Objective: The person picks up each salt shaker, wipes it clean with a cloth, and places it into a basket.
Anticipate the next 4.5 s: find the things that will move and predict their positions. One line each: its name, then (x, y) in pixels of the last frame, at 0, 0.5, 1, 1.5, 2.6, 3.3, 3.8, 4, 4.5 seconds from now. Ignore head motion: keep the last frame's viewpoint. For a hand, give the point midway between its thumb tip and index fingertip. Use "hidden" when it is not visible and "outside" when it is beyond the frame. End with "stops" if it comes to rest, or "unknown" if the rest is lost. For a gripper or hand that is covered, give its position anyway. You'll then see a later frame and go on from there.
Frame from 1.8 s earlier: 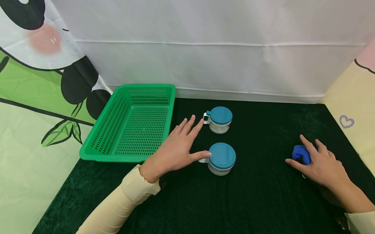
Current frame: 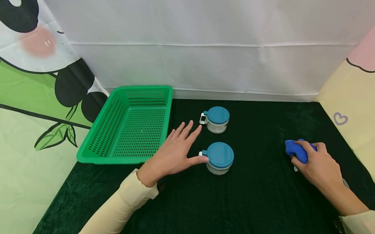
salt shaker with teal lid: (219, 159) (219, 159) (219, 159) (219, 158) (224, 134) (224, 132) (228, 135) (226, 136) (225, 137)
blue and gray cloth: (298, 150) (292, 142) (283, 141) (278, 138) (258, 138) (262, 128) (263, 129) (257, 136) (255, 139)
right hand: (286, 148) (281, 141) (272, 140) (266, 137) (243, 134) (245, 131) (246, 130) (242, 135) (241, 136)

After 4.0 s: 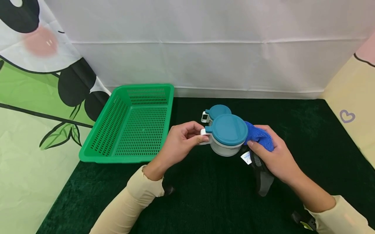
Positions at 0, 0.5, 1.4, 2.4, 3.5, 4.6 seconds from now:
salt shaker with teal lid: (228, 135) (227, 136) (227, 129) (227, 131) (227, 121) (225, 117)
blue and gray cloth: (258, 138) (256, 140) (253, 142) (255, 138) (257, 131) (245, 143)
left hand: (202, 135) (201, 137) (201, 131) (200, 129) (202, 122) (201, 120)
right hand: (244, 134) (244, 135) (241, 136) (242, 133) (246, 128) (236, 140)

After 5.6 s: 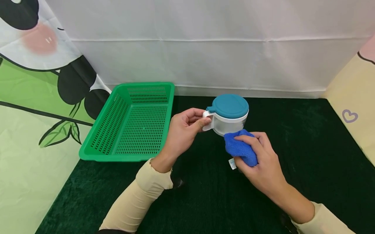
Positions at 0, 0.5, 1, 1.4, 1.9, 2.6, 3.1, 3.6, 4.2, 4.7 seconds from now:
salt shaker with teal lid: (230, 115) (230, 117) (232, 117) (234, 117) (235, 114) (233, 116) (232, 114) (235, 115) (238, 118) (238, 123)
blue and gray cloth: (241, 146) (242, 144) (240, 143) (239, 138) (239, 133) (236, 138) (243, 139) (235, 142) (271, 123) (271, 123)
left hand: (204, 118) (205, 120) (207, 119) (210, 119) (212, 119) (212, 119) (209, 118) (212, 118) (209, 121) (210, 127)
right hand: (232, 145) (232, 144) (229, 143) (228, 140) (226, 136) (223, 141) (231, 140) (224, 141) (259, 116) (259, 116)

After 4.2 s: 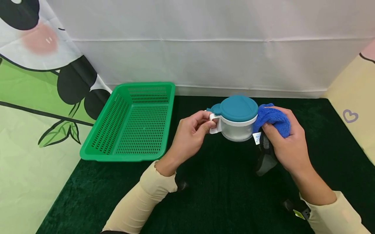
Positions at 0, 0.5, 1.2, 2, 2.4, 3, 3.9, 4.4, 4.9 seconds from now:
salt shaker with teal lid: (238, 118) (239, 122) (238, 128) (240, 138) (240, 140) (242, 143) (246, 145) stops
blue and gray cloth: (271, 122) (271, 122) (269, 121) (267, 121) (265, 127) (260, 119) (256, 118) (254, 120) (246, 119)
left hand: (210, 121) (210, 126) (208, 131) (208, 136) (208, 138) (209, 141) (213, 144) stops
right hand: (260, 115) (259, 116) (256, 117) (255, 116) (250, 123) (247, 119) (243, 122) (239, 124) (233, 121)

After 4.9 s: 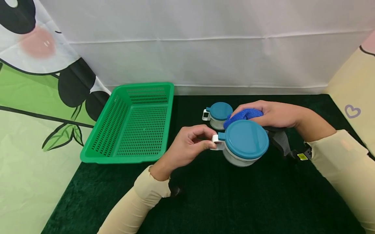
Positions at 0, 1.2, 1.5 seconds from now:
salt shaker with teal lid: (245, 143) (252, 153) (250, 150)
blue and gray cloth: (244, 117) (239, 125) (241, 119)
left hand: (211, 142) (217, 150) (216, 148)
right hand: (232, 120) (229, 128) (231, 125)

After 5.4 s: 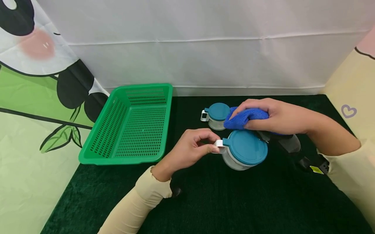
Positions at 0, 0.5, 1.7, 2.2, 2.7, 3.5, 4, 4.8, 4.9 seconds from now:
salt shaker with teal lid: (245, 150) (233, 141) (239, 140) (234, 142) (228, 130) (235, 140) (225, 132) (228, 139) (230, 136)
blue and gray cloth: (246, 118) (236, 135) (246, 111) (232, 124) (254, 130) (240, 116) (244, 131) (243, 133) (251, 131)
left hand: (214, 146) (208, 134) (207, 140) (209, 138) (203, 130) (207, 135) (204, 130) (207, 133) (207, 133)
right hand: (232, 122) (226, 144) (233, 110) (221, 133) (243, 138) (229, 120) (235, 139) (234, 141) (240, 138)

